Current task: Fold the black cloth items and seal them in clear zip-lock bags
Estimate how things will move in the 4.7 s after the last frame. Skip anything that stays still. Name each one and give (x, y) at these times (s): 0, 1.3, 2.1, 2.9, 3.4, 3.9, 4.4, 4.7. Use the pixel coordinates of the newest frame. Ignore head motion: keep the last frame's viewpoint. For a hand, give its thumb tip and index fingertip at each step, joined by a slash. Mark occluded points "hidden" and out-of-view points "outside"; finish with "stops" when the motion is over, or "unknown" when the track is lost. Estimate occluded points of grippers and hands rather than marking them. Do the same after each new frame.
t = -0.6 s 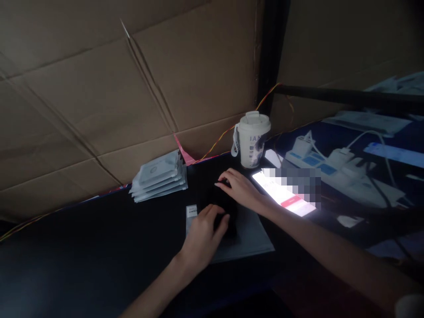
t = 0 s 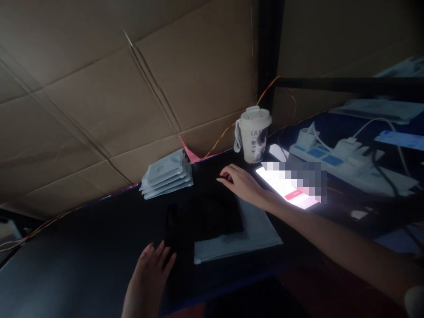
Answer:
black cloth garment: (205, 215) (184, 218) (195, 209) (188, 228) (197, 236) (197, 236) (199, 241) (196, 241)
left hand: (157, 252)/(159, 249) (105, 242)/(105, 246) (166, 206)/(167, 199) (137, 257)/(139, 236) (175, 254)/(171, 230) (178, 267)/(169, 230) (180, 283)/(173, 237) (174, 253)/(172, 227)
right hand: (220, 179)/(221, 178) (222, 193)/(222, 187) (222, 184)/(221, 179) (241, 220)/(239, 213) (230, 254)/(222, 226) (239, 278)/(226, 223) (244, 277)/(224, 222) (214, 243)/(211, 214)

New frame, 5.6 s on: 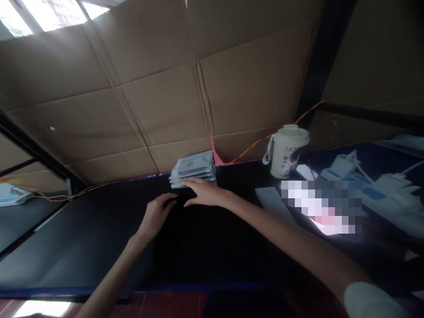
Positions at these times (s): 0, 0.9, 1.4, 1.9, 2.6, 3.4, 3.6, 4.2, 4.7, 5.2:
black cloth garment: (211, 231) (210, 238) (211, 240) (211, 237) (211, 235) (212, 237) (215, 238) (215, 219) (204, 220) (205, 213)
left hand: (175, 200)/(178, 197) (161, 235)/(160, 214) (162, 240)/(156, 215) (170, 212)/(165, 206) (173, 199)/(174, 199) (197, 293)/(199, 247) (189, 298)/(197, 252) (172, 221)/(173, 225) (160, 221)/(159, 225) (166, 204)/(162, 208)
right hand: (186, 206)/(179, 188) (184, 193)/(183, 193) (183, 195)/(183, 194) (181, 195)/(184, 194) (181, 195)/(183, 193) (224, 239)/(225, 232) (268, 306)/(255, 263) (266, 205)/(262, 201) (246, 193)/(246, 189) (245, 190)/(248, 183)

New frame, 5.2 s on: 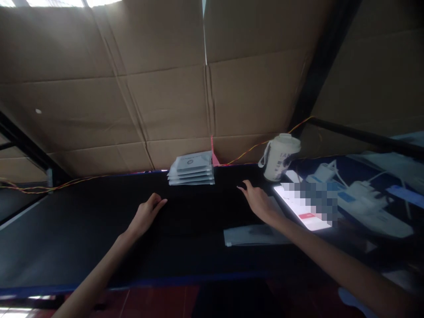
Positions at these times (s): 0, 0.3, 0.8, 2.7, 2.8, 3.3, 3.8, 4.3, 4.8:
black cloth garment: (204, 210) (204, 208) (202, 210) (227, 197) (231, 198) (235, 204) (236, 205) (237, 205) (232, 201)
right hand: (242, 189)/(245, 184) (241, 187)/(246, 186) (234, 202)/(233, 193) (247, 167)/(231, 185) (248, 166)/(234, 185) (236, 197)/(237, 191) (238, 201)/(241, 202) (247, 199)/(262, 206) (242, 192)/(245, 192)

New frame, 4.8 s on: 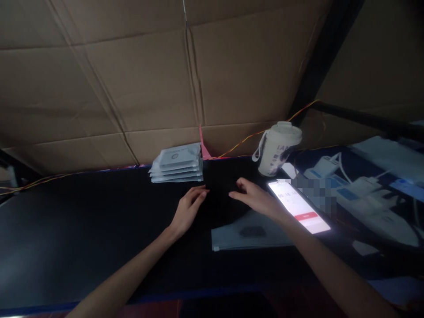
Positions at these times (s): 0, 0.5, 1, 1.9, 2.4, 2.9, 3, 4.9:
black cloth garment: (219, 203) (193, 203) (198, 206) (203, 212) (202, 204) (234, 166) (226, 183) (249, 250)
clear zip-lock bag: (250, 228) (250, 228) (250, 228) (250, 228) (250, 228) (250, 228) (250, 228) (233, 219)
left hand: (206, 195)/(211, 192) (189, 182)/(193, 187) (197, 195)/(206, 194) (206, 199)/(208, 188) (192, 191)/(197, 182) (207, 205)/(210, 199) (209, 206)/(210, 198) (239, 285)/(266, 286)
right hand: (230, 193)/(234, 192) (190, 227)/(182, 215) (184, 238)/(181, 228) (211, 210)/(218, 214) (206, 201)/(209, 200) (242, 175)/(243, 169) (235, 189)/(233, 184) (250, 238)/(237, 237)

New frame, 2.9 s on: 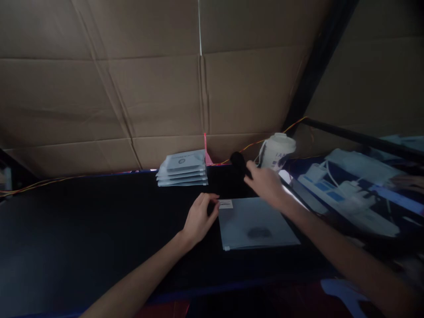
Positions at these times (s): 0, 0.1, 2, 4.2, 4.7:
black cloth garment: (240, 170) (232, 186) (258, 244) hidden (248, 223)
clear zip-lock bag: (256, 223) (256, 223) (241, 217) (255, 220) (253, 220)
left hand: (218, 204)/(220, 198) (219, 206)/(220, 197) (252, 274)/(276, 274) unknown
right hand: (248, 178)/(248, 173) (241, 190)/(239, 186) (257, 234)/(245, 234) (249, 242)/(226, 231) (247, 212)/(236, 207)

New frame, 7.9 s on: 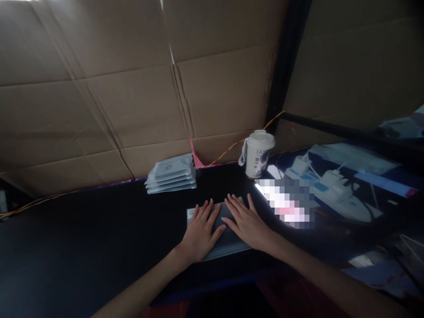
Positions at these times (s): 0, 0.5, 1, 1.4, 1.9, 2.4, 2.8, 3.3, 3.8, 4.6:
clear zip-lock bag: (224, 231) (224, 231) (224, 231) (223, 230) (223, 214) (219, 183) (217, 175) stops
frosted packet with round logo: (172, 166) (172, 166) (172, 166) (172, 166) (172, 166) (172, 166) (172, 166) (172, 166) (172, 167) (178, 195)
right hand: (224, 219)/(224, 201) (225, 220)/(223, 200) (225, 220)/(223, 201) (224, 220)/(223, 202) (219, 218)/(219, 196) (221, 185)/(214, 177) (214, 175)/(211, 173) (205, 185)/(202, 186) (202, 191)/(206, 184) (218, 189)/(215, 184)

